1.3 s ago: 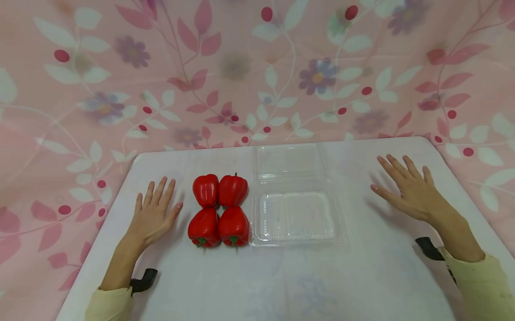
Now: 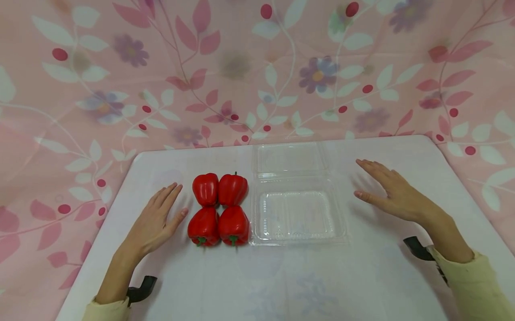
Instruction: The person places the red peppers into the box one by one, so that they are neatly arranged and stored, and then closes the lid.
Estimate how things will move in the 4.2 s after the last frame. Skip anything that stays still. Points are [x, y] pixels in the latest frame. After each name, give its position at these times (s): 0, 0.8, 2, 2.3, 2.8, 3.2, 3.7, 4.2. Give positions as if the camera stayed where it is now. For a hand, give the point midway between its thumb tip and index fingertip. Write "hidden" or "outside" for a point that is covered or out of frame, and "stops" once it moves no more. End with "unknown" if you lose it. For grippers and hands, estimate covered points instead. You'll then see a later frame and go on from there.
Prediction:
left hand: [182, 201] [188, 213] [196, 224] stops
right hand: [357, 180] [346, 187] [337, 199] stops

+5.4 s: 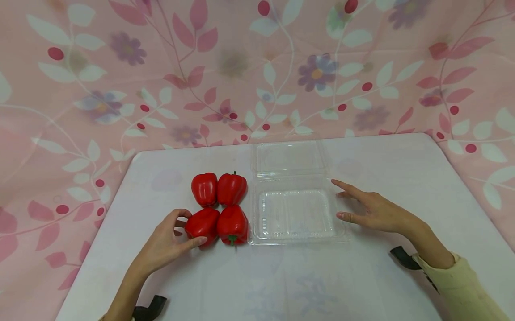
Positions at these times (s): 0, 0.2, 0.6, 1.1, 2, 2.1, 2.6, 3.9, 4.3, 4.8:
red bell pepper: [203, 226] [199, 226] [194, 223] [199, 217] [234, 210] [241, 210] [263, 212] [297, 215] [306, 217] [312, 219]
left hand: [195, 229] [191, 228] [185, 225] [189, 218] [224, 214] [232, 214] [254, 217] [289, 220] [297, 222] [303, 221]

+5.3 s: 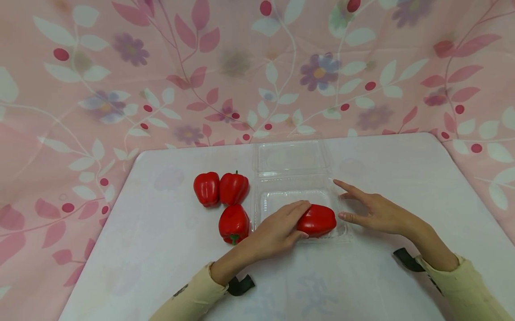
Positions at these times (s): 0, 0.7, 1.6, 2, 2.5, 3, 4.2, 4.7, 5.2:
left hand: [308, 223] [312, 222] [311, 221] [309, 221] [309, 221] [300, 222] [263, 222] [250, 225] [244, 227]

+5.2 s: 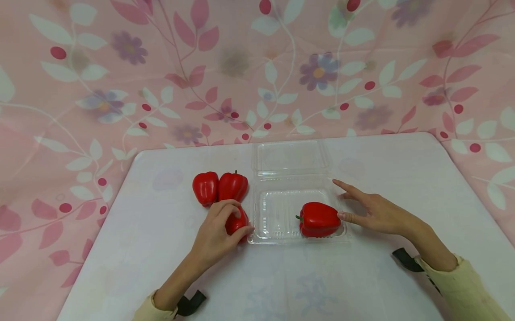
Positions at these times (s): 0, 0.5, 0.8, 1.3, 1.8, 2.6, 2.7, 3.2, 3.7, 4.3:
red bell pepper: [237, 223] [236, 223] [235, 225] [233, 226] [231, 228] [231, 228] [230, 228] [223, 226] [219, 222] [233, 213]
left hand: [243, 227] [241, 228] [239, 230] [234, 232] [226, 231] [223, 231] [223, 230] [216, 226] [210, 222] [223, 213]

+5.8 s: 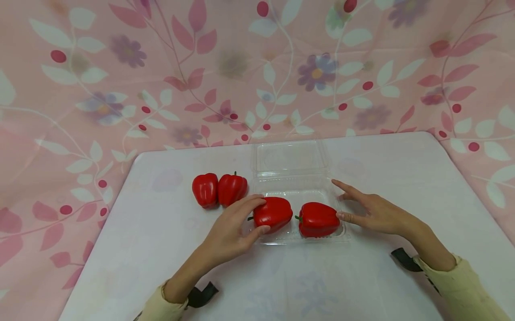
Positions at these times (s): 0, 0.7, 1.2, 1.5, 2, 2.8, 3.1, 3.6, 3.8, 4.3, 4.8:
left hand: [265, 219] [268, 226] [269, 229] [270, 231] [270, 232] [267, 225] [263, 225] [249, 216] [242, 212] [224, 204] [214, 198]

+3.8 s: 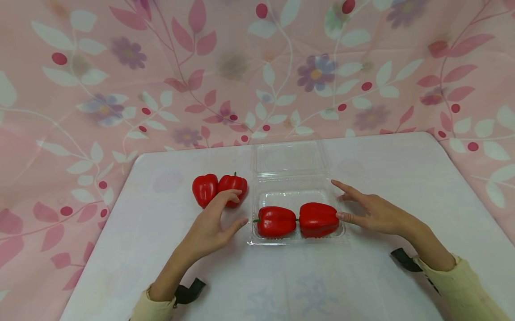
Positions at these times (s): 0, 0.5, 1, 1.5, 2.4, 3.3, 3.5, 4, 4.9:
left hand: [242, 212] [224, 204] [214, 198] [206, 193] [203, 189] [202, 192] [201, 192] [202, 191] [198, 193]

